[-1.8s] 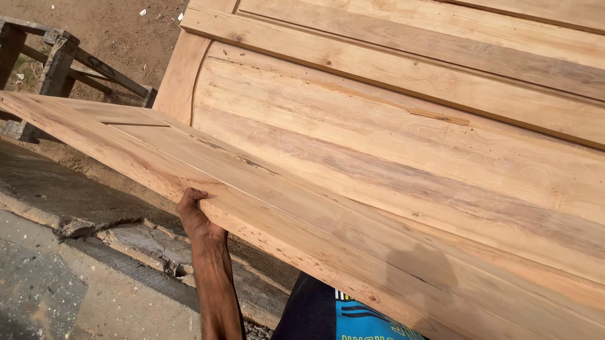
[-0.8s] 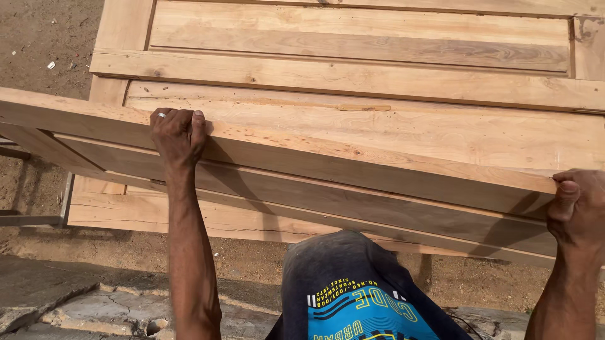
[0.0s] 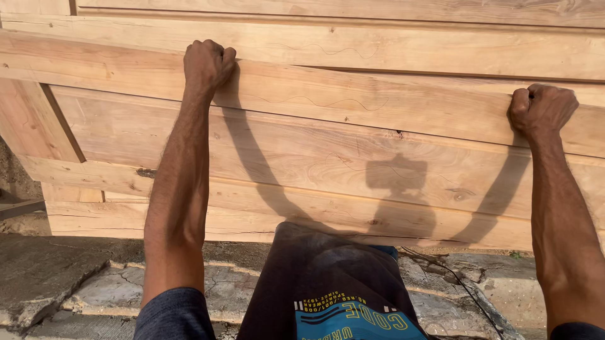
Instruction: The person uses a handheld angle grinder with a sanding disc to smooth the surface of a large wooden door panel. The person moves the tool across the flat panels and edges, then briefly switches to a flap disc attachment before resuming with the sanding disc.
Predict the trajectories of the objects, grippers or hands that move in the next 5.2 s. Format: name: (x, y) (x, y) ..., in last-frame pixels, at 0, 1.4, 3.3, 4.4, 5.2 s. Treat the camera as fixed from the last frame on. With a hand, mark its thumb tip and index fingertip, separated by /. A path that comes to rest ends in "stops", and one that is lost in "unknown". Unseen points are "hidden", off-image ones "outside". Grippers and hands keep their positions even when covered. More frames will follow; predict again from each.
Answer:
narrow wooden door panel: (340, 161) (330, 155) (342, 157) (448, 149) (388, 145)
left hand: (226, 49)/(223, 60) (168, 215)/(152, 207) unknown
right hand: (535, 104)/(536, 117) (379, 183)/(383, 184) (422, 249)/(428, 247) (523, 239)/(505, 217) (472, 272)/(451, 273)

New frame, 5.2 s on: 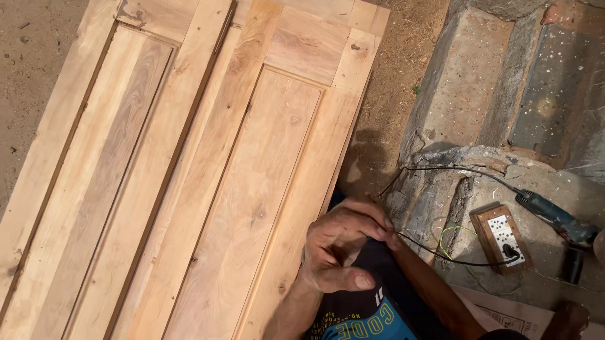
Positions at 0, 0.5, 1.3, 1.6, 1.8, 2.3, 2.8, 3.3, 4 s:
angle grinder with red sanding disc: (562, 222) (562, 222) (547, 192) (539, 131) (531, 72) outside outside outside outside
left hand: (361, 274)/(371, 238) outside (326, 191)/(323, 191) (377, 145)/(373, 143) (467, 87)/(465, 99) outside/(450, 7) (402, 20)/(361, 20) (297, 40)/(274, 59) (280, 30)/(265, 36)
right hand: (367, 184)/(369, 198) (419, 245)/(417, 250) outside/(599, 175) (583, 123)/(594, 124) (502, 91)/(512, 88) outside outside (328, 16)/(317, 7) (293, 6)/(306, 10)

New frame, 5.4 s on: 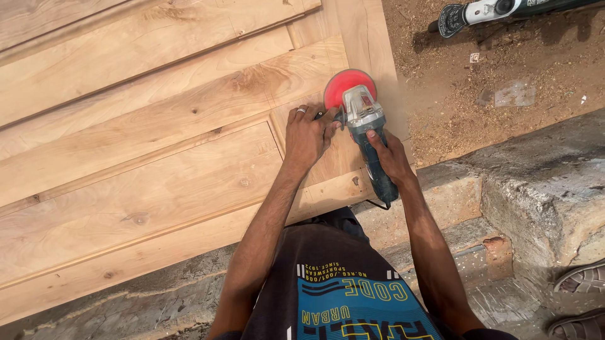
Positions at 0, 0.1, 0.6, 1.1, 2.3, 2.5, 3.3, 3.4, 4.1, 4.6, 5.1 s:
angle grinder with red sanding disc: (367, 129) (366, 140) (374, 133) (390, 111) (378, 170) (376, 191) (350, 224) (350, 219) (365, 215) (363, 222) (381, 225)
left hand: (334, 125)/(335, 108) (334, 135)/(333, 119) (342, 131)/(342, 116) (353, 135)/(352, 113) (342, 174)/(349, 159) (342, 196)/(348, 182) (319, 237)/(323, 221) (319, 235)/(322, 220) (336, 235)/(334, 220) (335, 227)/(336, 214) (353, 227)/(355, 212)
right hand: (370, 132)/(366, 140) (368, 142)/(368, 146) (376, 132)/(381, 141) (395, 116)/(402, 117) (379, 173)/(383, 178) (378, 195)/(382, 197) (351, 231)/(361, 226) (351, 228)/(361, 221) (364, 225)/(377, 209) (365, 225)/(369, 216) (380, 230)/(381, 228)

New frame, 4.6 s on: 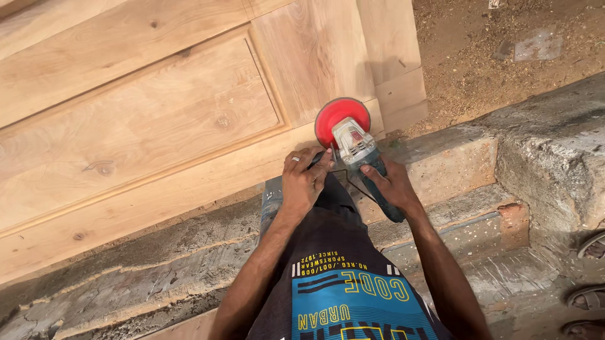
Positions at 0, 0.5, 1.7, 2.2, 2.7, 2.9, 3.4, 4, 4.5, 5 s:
angle grinder with red sanding disc: (364, 162) (386, 165) outside outside (336, 72) (342, 102) (361, 163) (348, 58) (364, 145) (305, 61)
left hand: (330, 167)/(332, 150) (353, 168)/(355, 149) outside outside (296, 63)/(300, 38) (300, 100)/(308, 75) (328, 152)/(336, 132) (321, 25)/(330, 7) (346, 126)/(357, 110) (273, 39)/(283, 24)
right hand: (367, 167)/(371, 159) (385, 172)/(386, 173) outside/(308, 22) outside/(295, 12) (340, 69)/(335, 87) (346, 104)/(340, 116) (362, 164)/(356, 158) (350, 55)/(335, 84) (365, 149)/(352, 146) (310, 66)/(308, 70)

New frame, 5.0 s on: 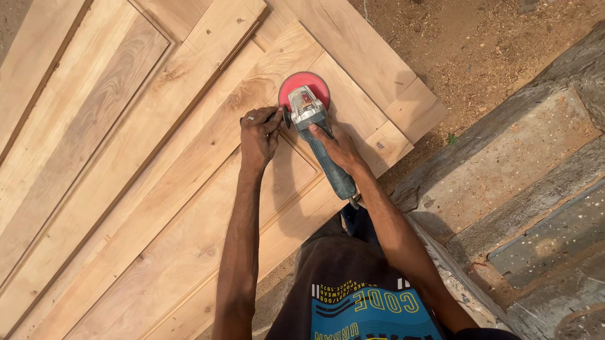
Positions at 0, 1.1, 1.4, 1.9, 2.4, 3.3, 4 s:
angle grinder with red sanding disc: (313, 125) (344, 155) (297, 127) (335, 156) (372, 190) (379, 231) (195, 311)
left hand: (284, 122)/(287, 110) (311, 160)/(313, 142) (267, 134)/(264, 120) (304, 166)/(303, 152) (340, 198)/(340, 181) (349, 255)/(337, 231) (179, 336)/(166, 325)
right hand: (317, 127)/(320, 127) (346, 155)/(345, 164) (297, 128)/(305, 135) (336, 159)/(337, 161) (373, 190)/(370, 184) (375, 248)/(376, 232) (212, 313)/(215, 298)

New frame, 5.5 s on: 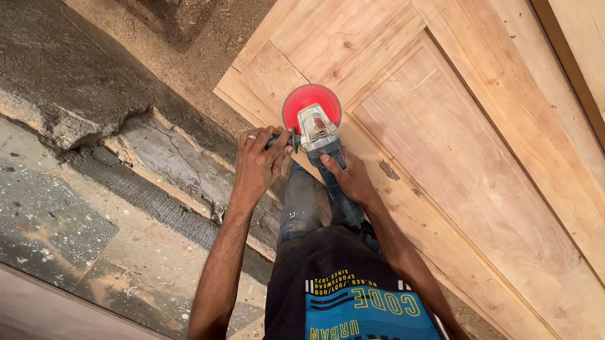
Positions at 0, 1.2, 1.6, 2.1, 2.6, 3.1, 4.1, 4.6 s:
angle grinder with red sanding disc: (324, 151) (315, 107) (323, 107) (325, 82) (346, 65) (343, 44) (385, 6) (368, 19)
left hand: (288, 157)/(287, 139) (276, 116)/(268, 95) (286, 117)/(277, 99) (290, 102)/(280, 85) (307, 84)/(300, 63) (304, 74)/(291, 52) (342, 50)/(328, 25) (334, 66)/(319, 45)
right hand: (324, 163)/(326, 161) (315, 108)/(325, 108) (321, 105)/(330, 97) (328, 91)/(338, 89) (354, 73)/(360, 77) (341, 47)/(358, 47) (388, 15)/(405, 12) (378, 29)/(395, 25)

